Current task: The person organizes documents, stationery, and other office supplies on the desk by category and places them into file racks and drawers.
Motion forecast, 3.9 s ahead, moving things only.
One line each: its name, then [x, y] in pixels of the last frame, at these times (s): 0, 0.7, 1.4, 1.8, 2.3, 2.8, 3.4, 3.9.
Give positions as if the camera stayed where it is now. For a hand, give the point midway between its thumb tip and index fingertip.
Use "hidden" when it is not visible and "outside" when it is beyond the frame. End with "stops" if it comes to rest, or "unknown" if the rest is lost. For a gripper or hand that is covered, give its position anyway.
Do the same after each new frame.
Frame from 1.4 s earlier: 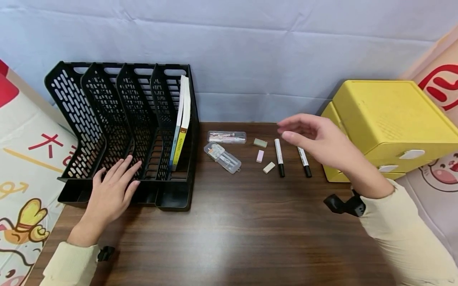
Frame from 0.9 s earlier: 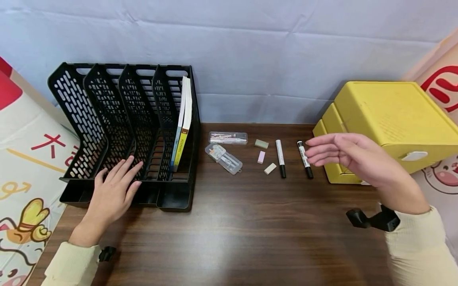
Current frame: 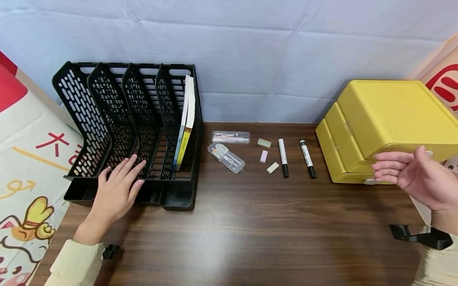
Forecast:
yellow plastic drawer: [408, 149] [408, 149] [408, 149] [414, 153] [415, 153] [414, 156] [415, 159] [418, 161]
right hand: [398, 152] [421, 155] [421, 155] [421, 156] [422, 156] [425, 162] [431, 172] [435, 180]

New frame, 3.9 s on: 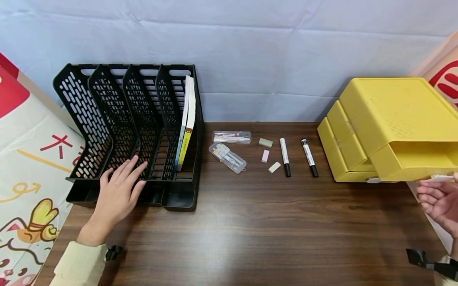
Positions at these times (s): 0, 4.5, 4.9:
yellow plastic drawer: [421, 161] [433, 174] [433, 174]
right hand: [439, 178] [446, 205] [369, 186]

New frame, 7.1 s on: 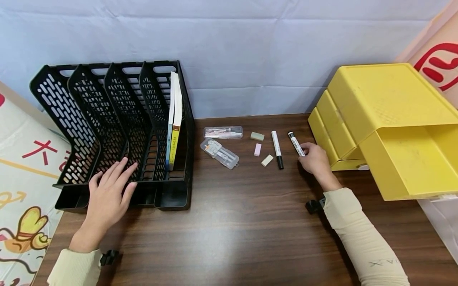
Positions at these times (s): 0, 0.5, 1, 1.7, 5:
black-capped marker with printed label: [298, 147] [297, 147] [296, 150] [308, 155] hidden
right hand: [305, 152] [304, 152] [304, 156] [317, 161] unknown

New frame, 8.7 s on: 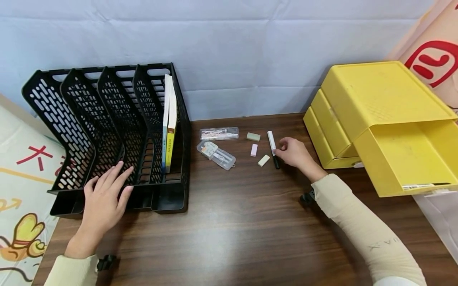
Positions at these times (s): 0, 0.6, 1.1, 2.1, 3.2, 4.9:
white marker with black cap: [273, 149] [273, 146] [274, 146] [281, 151] [289, 159] hidden
right hand: [282, 146] [278, 148] [280, 149] [291, 155] [300, 162] unknown

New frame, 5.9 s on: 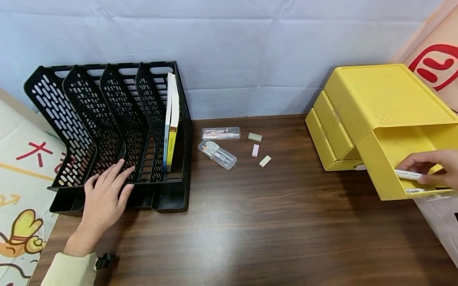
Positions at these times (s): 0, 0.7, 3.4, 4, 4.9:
right hand: [411, 179] [414, 176] [434, 212] [423, 197] [428, 202]

